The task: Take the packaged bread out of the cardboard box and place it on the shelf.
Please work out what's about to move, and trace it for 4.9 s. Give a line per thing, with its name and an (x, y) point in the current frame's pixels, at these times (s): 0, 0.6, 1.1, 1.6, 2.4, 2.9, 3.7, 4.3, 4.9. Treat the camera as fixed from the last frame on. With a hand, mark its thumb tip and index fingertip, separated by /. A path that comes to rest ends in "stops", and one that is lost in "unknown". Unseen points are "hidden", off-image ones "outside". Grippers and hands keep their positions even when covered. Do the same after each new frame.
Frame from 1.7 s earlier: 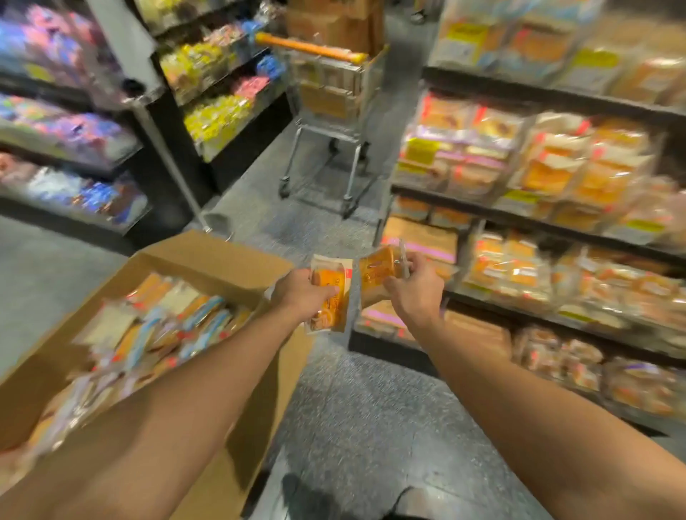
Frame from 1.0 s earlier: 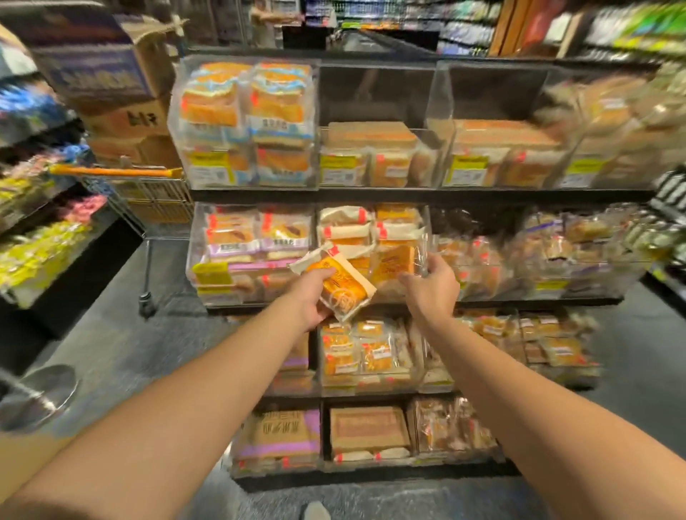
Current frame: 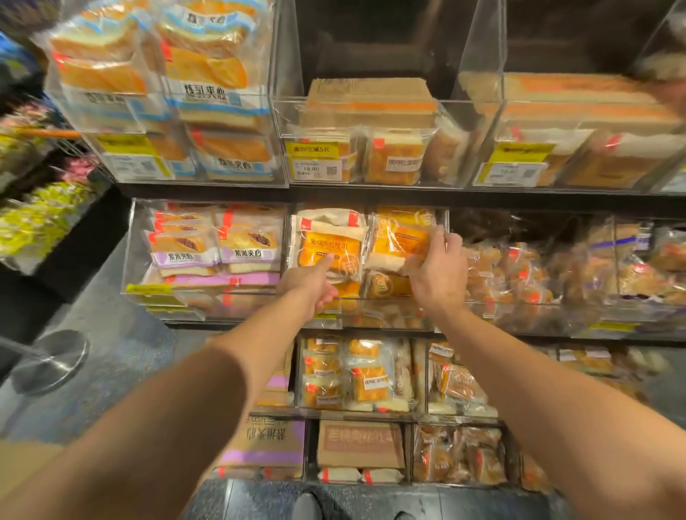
orange bread pack with cream edges: (328, 247) (325, 258) (322, 263) (324, 265) (320, 267) (324, 273) stops
left hand: (329, 254)/(327, 279) (314, 266)/(323, 305) (311, 276)/(287, 284) (312, 284)/(295, 267) (305, 297)/(280, 290) (312, 286)/(290, 253) outside outside outside
right hand: (411, 254)/(435, 230) (357, 280)/(362, 249) (343, 272)/(345, 243) (344, 284)/(346, 256) (337, 284)/(343, 250) (342, 305)/(352, 266) outside outside outside

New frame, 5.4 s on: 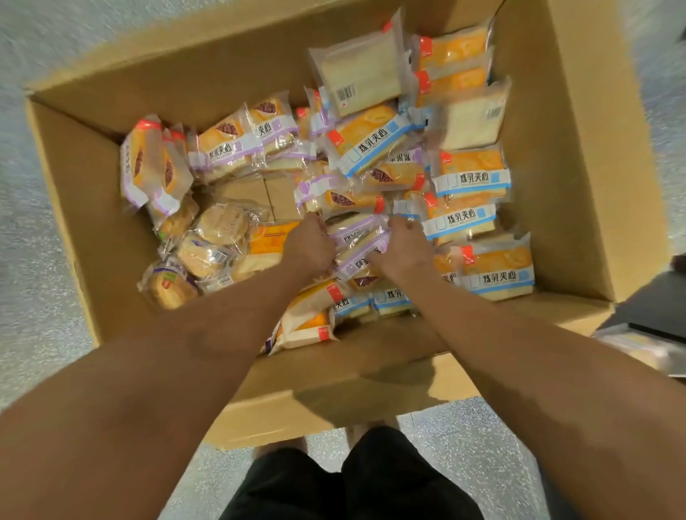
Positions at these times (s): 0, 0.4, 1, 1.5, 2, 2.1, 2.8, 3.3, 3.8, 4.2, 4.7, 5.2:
purple-label bread pack: (352, 229) (355, 233) (384, 291) outside outside outside (685, 428) (682, 402) (684, 391) outside (680, 378) (685, 384)
purple-label bread pack: (361, 253) (369, 259) (491, 332) outside outside outside outside (682, 453) (681, 430) outside outside outside
left hand: (331, 240)/(323, 231) (337, 249)/(329, 245) (370, 282)/(365, 281) outside outside outside (663, 410)/(676, 425) (667, 390)/outside (649, 396)/outside (664, 405)/(684, 402) (683, 426)/(681, 404) (671, 402)/(676, 392)
right hand: (367, 258)/(390, 227) (376, 262)/(384, 246) (488, 345)/(514, 330) outside outside outside (672, 476)/(685, 495) (678, 455)/(684, 467) (683, 432)/outside outside outside (669, 436)/outside

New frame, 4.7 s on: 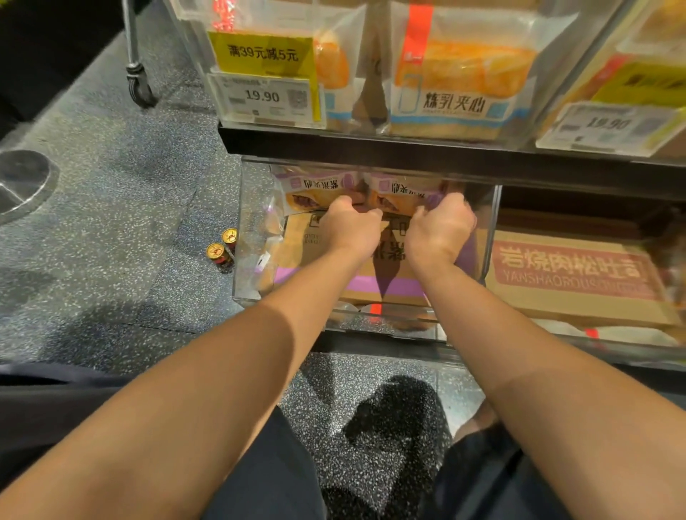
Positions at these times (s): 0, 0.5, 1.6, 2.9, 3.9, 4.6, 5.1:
purple-label bread pack: (404, 194) (405, 192) hidden hidden hidden (423, 192) (423, 192)
purple-label bread pack: hidden hidden hidden hidden hidden (333, 237) (341, 217)
purple-label bread pack: hidden hidden hidden hidden hidden (439, 235) (402, 237)
left hand: (375, 205)/(354, 198) (332, 209)/(324, 199) unknown
right hand: (428, 202)/(439, 202) (391, 225)/(410, 208) unknown

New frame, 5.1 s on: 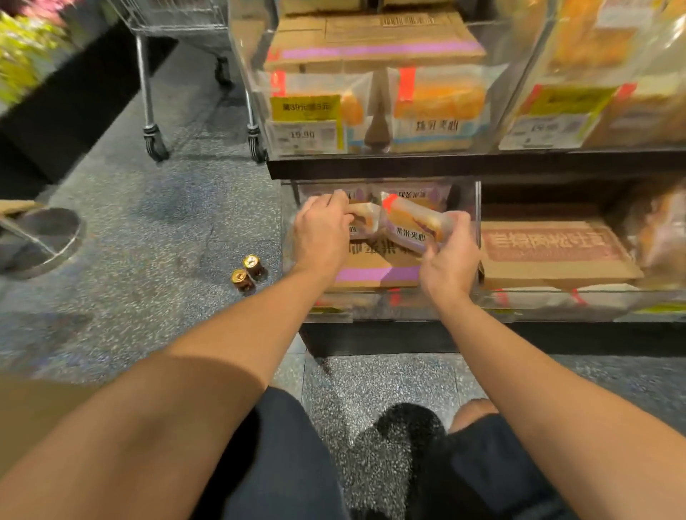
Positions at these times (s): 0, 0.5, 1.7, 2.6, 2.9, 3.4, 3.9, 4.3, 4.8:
purple-label bread pack: (360, 219) (326, 220) (334, 202) stops
purple-label bread pack: (413, 223) (412, 217) (411, 209) (409, 204) (416, 201) stops
left hand: (350, 218)/(341, 210) (364, 232)/(365, 218) (386, 232)/(375, 208) (374, 233)/(382, 213) (383, 237)/(378, 211) (331, 205)/(320, 189) unknown
right hand: (434, 239)/(442, 219) (433, 232)/(440, 213) (421, 220)/(465, 185) (401, 246)/(406, 209) (394, 247)/(401, 210) (390, 228)/(395, 173) unknown

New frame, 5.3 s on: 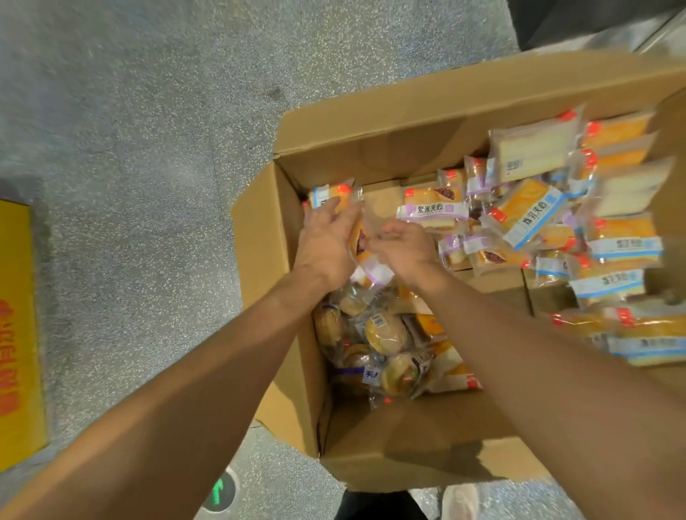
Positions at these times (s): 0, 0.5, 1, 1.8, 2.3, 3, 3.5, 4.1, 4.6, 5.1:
purple-label bread pack: (362, 257) (391, 324) (385, 326) outside outside outside outside outside outside outside
purple-label bread pack: (372, 227) (472, 339) (500, 359) outside outside outside outside outside outside outside
left hand: (351, 248)/(358, 202) (401, 317)/(406, 293) (385, 319)/(400, 303) outside outside outside outside outside outside outside
right hand: (359, 243)/(374, 239) (474, 335)/(512, 345) (501, 344)/(521, 363) outside outside outside outside outside outside outside

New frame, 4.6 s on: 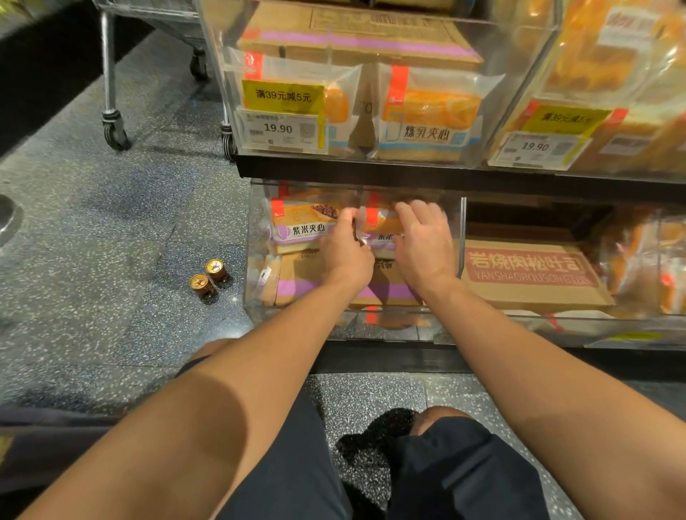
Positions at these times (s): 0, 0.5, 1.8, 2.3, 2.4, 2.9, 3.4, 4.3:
purple-label bread pack: (386, 227) (400, 238) (411, 191) stops
left hand: (363, 249)/(369, 218) (374, 253)/(358, 246) (371, 248)/(369, 249) outside unknown
right hand: (404, 239)/(400, 207) (398, 272)/(401, 265) (389, 283)/(392, 257) unknown

